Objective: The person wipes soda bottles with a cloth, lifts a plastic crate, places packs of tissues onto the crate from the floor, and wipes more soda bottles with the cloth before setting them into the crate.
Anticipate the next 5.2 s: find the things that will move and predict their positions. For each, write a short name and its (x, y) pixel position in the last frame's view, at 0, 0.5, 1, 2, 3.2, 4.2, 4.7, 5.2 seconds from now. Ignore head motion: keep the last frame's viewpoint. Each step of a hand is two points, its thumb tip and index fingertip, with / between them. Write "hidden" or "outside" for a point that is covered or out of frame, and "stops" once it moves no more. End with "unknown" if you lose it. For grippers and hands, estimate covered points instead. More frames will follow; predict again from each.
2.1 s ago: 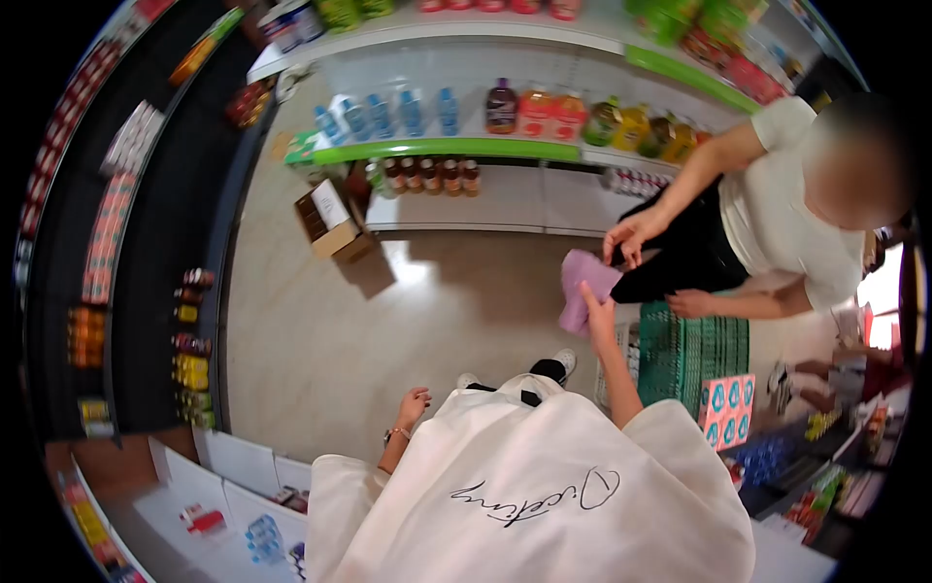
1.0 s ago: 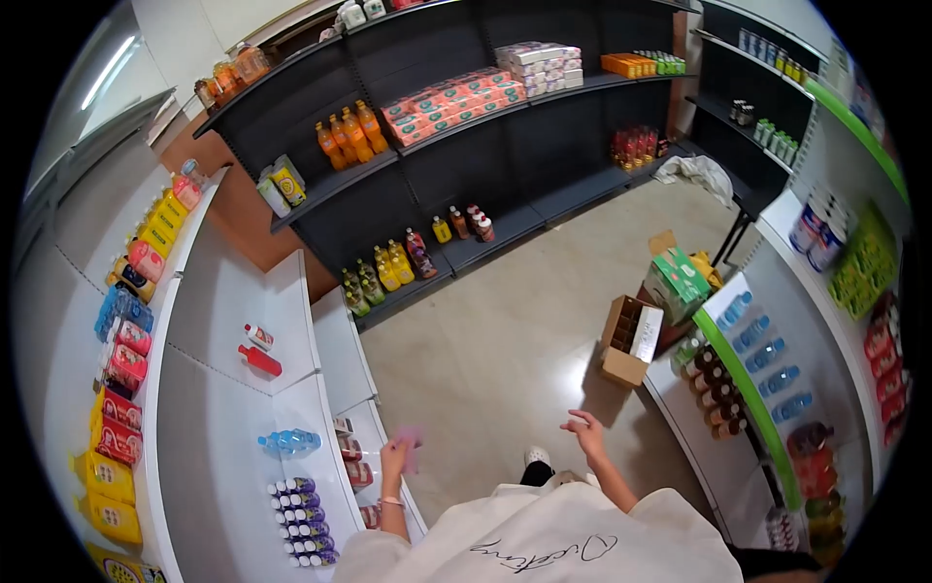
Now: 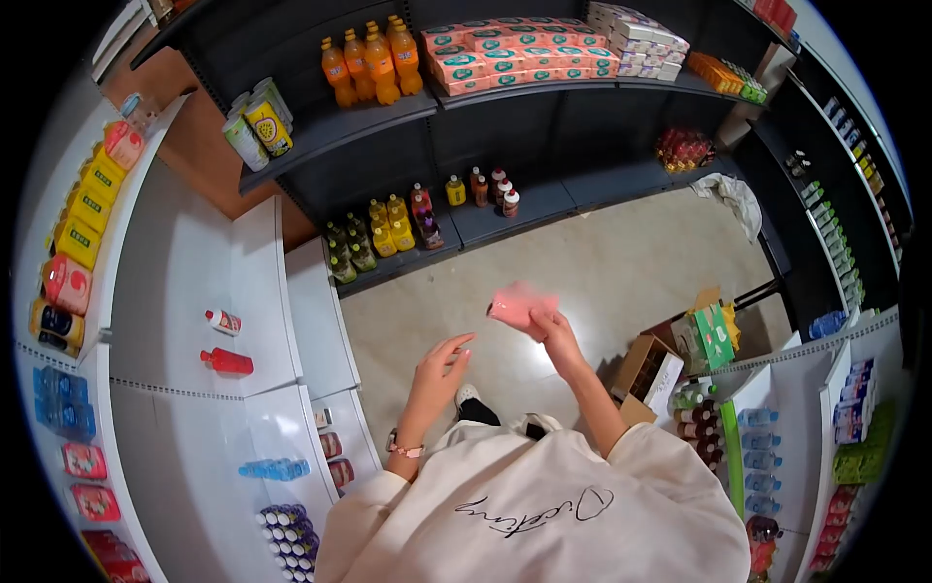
pink and grey cloth: (521, 308) (476, 220) (458, 127) outside outside (429, 98) (416, 84) (408, 76)
pink cloth: (521, 308) (479, 228) (459, 137) outside outside stops
orange soda bottle: (380, 67) (380, 67) (380, 67) (380, 67) (380, 67) (380, 67) (381, 69) (377, 92)
left hand: (468, 353)/(471, 339) (463, 229)/(463, 218) (444, 132)/(442, 127) outside outside (382, 46)/(370, 42) (392, 75)/(382, 70) (368, 107)/(373, 99)
right hand: (536, 312)/(526, 313) (486, 222)/(475, 232) (454, 140)/(449, 147) outside outside (420, 92)/(414, 92) (409, 93)/(409, 94) (400, 70)/(408, 65)

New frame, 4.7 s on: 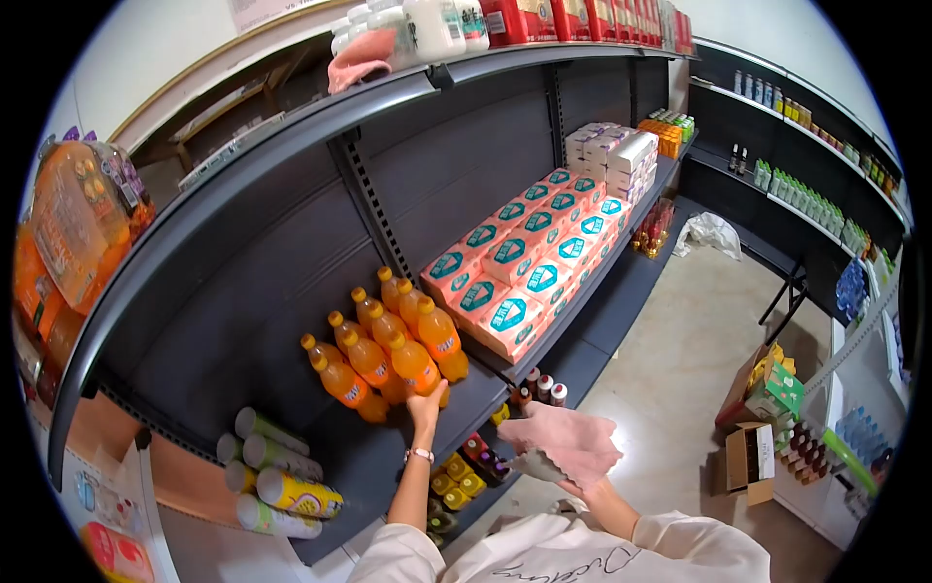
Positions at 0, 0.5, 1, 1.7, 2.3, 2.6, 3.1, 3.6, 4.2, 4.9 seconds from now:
pink and grey cloth: (564, 443) (569, 444) (565, 449) (510, 433) (541, 444) (547, 419) (547, 428) (535, 408) (577, 459) (558, 464)
orange soda bottle: (417, 369) (493, 462) (522, 497) (516, 499) (501, 470) (507, 487) (511, 485) (537, 463) (553, 436) (529, 424)
left hand: (445, 381)/(420, 372) (511, 503)/(495, 475) (527, 534)/(530, 510) (506, 535)/(533, 514) (515, 515)/(505, 494) (519, 519)/(519, 500) (496, 513)/(529, 499) (493, 526)/(524, 487) (533, 508)/(519, 472) (531, 516)/(507, 481)
right hand: (571, 468)/(558, 460) (540, 441)/(540, 422) (536, 433)/(541, 411) (531, 430)/(519, 425) (494, 477)/(508, 438) (510, 451)/(511, 429) (525, 441)/(508, 436) (584, 423)/(551, 410) (546, 462)/(536, 452) (511, 484)/(509, 479)

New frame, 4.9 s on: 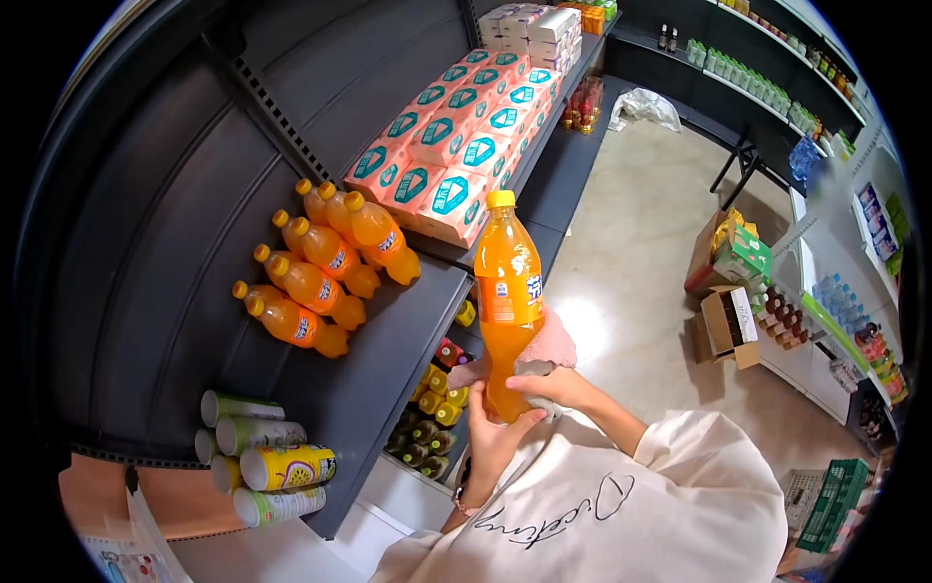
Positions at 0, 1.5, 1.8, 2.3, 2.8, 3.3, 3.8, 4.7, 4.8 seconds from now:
pink and grey cloth: (548, 347) (478, 362) (499, 305) (439, 156) (440, 160) (440, 160) hidden hidden hidden
orange soda bottle: (508, 303) (390, 429) (359, 371) (373, 284) (379, 274) (772, 448) hidden hidden hidden
left hand: (542, 412)/(501, 377) (431, 430)/(346, 419) (387, 360)/(325, 358) (395, 275)/(345, 270) (396, 270)/(349, 264) (784, 432)/(784, 373) (850, 510)/(857, 486) (840, 508)/(839, 509) (809, 480)/(807, 475)
right hand: (507, 380)/(503, 374) (459, 360)/(444, 369) (481, 296)/(477, 313) (434, 175)/(428, 151) (546, 388)/(547, 383) (634, 437)/(566, 459) (779, 525)/(767, 529) (823, 495)/(820, 489) (791, 509)/(783, 511)

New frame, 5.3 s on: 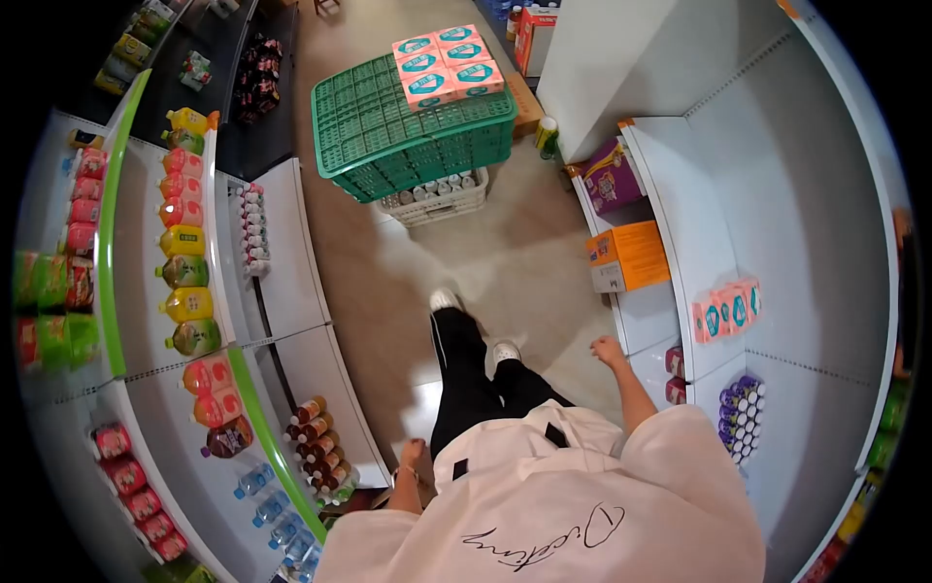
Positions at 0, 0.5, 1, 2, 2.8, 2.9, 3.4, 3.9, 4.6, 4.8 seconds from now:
green plastic crate: (412, 124) (412, 124) (412, 124) (434, 199) (481, 356) (488, 381) (516, 472) (537, 517) (530, 534) (523, 553)
white plastic crate of small bottles: (435, 200) (435, 200) (435, 200) (450, 233) (485, 374) (492, 393) (523, 473) (526, 513) (535, 531) (535, 545)
bunch of pink tissue packs: (447, 67) (447, 67) (447, 67) hidden hidden hidden (611, 448) (587, 514) (557, 539) (548, 553)
left hand: (423, 440)/(425, 438) (411, 219)/(410, 217) (432, 205)/(431, 192) (454, 242)/(453, 241) (491, 389)/(489, 387) (501, 409)/(498, 407) (527, 482)/(524, 481) (536, 529)/(536, 526) (551, 541)/(547, 539) (544, 557)/(541, 554)
right hand: (590, 342)/(589, 346) (416, 247)/(422, 249) (470, 204)/(467, 196) (464, 238)/(463, 233) (500, 388)/(499, 383) (509, 407)/(507, 403) (537, 485)/(533, 480) (542, 525)/(538, 523) (552, 545)/(549, 543) (550, 557)/(546, 555)

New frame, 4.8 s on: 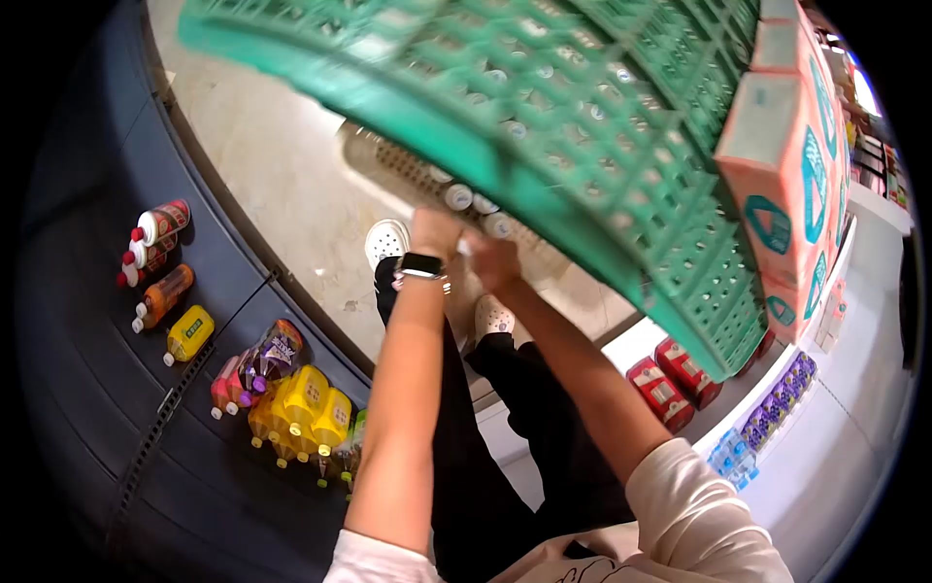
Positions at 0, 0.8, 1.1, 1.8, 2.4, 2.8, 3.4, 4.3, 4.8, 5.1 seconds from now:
green plastic crate: (561, 124) (379, 146) hidden (327, 96) outside outside outside outside outside outside
white plastic crate of small bottles: (451, 197) hidden hidden outside hidden hidden hidden (474, 177) (453, 148) (454, 149)
bunch of pink tissue packs: (786, 175) (565, 33) hidden (599, 23) outside outside outside hidden hidden outside
left hand: (456, 227)/(455, 216) (486, 402)/(495, 388) unknown
right hand: (462, 247)/(461, 231) (502, 306)/(510, 273) (817, 434)/(833, 387) (746, 184)/(772, 178) (733, 51)/(758, 48) (746, 46)/(765, 36) (750, 2)/(739, 10) outside outside outside

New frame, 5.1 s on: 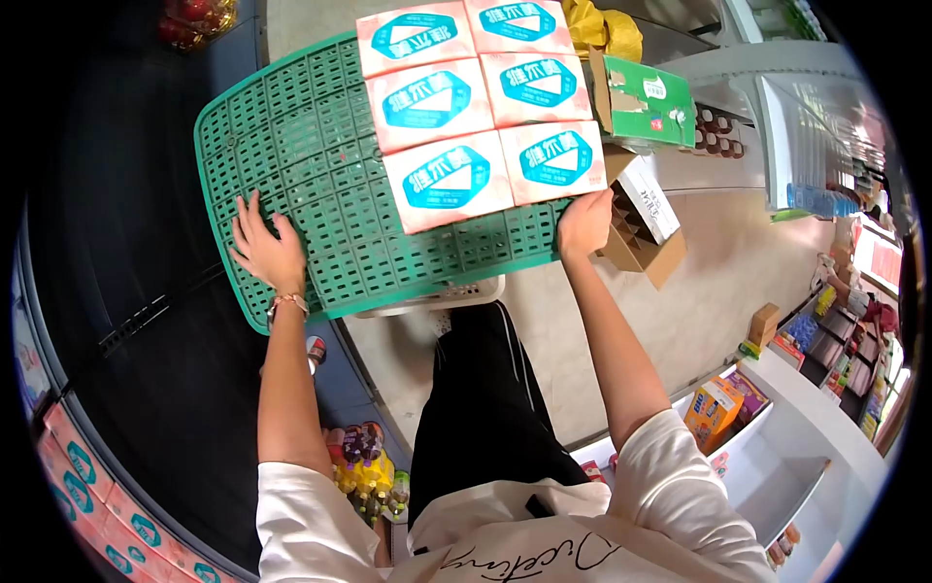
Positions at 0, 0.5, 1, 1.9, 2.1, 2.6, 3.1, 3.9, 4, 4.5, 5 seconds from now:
green plastic crate: (390, 175) (381, 182) (385, 158) outside stops
white plastic crate of small bottles: (434, 299) (438, 280) (451, 279) (367, 235) stops
bunch of pink tissue packs: (481, 105) (466, 98) (454, 82) hidden hidden hidden hidden hidden hidden hidden hidden
left hand: (277, 215)/(258, 191) (281, 224)/(258, 203) (288, 225)/(264, 206) (434, 345)/(433, 344) (596, 182)/(599, 186) (505, 339)/(503, 339) (500, 325)/(502, 322) (393, 364)/(387, 368) (424, 334)/(415, 334) (352, 338)/(358, 348) (358, 70)/(346, 77)
right hand: (598, 189)/(595, 194) (595, 164)/(594, 169) (585, 144)/(585, 147) (642, 5)/outside outside outside (608, 248)/(609, 226) (627, 425)/(622, 425) (619, 427)/(615, 427) (592, 153)/(580, 154) (464, 17)/(473, 23)

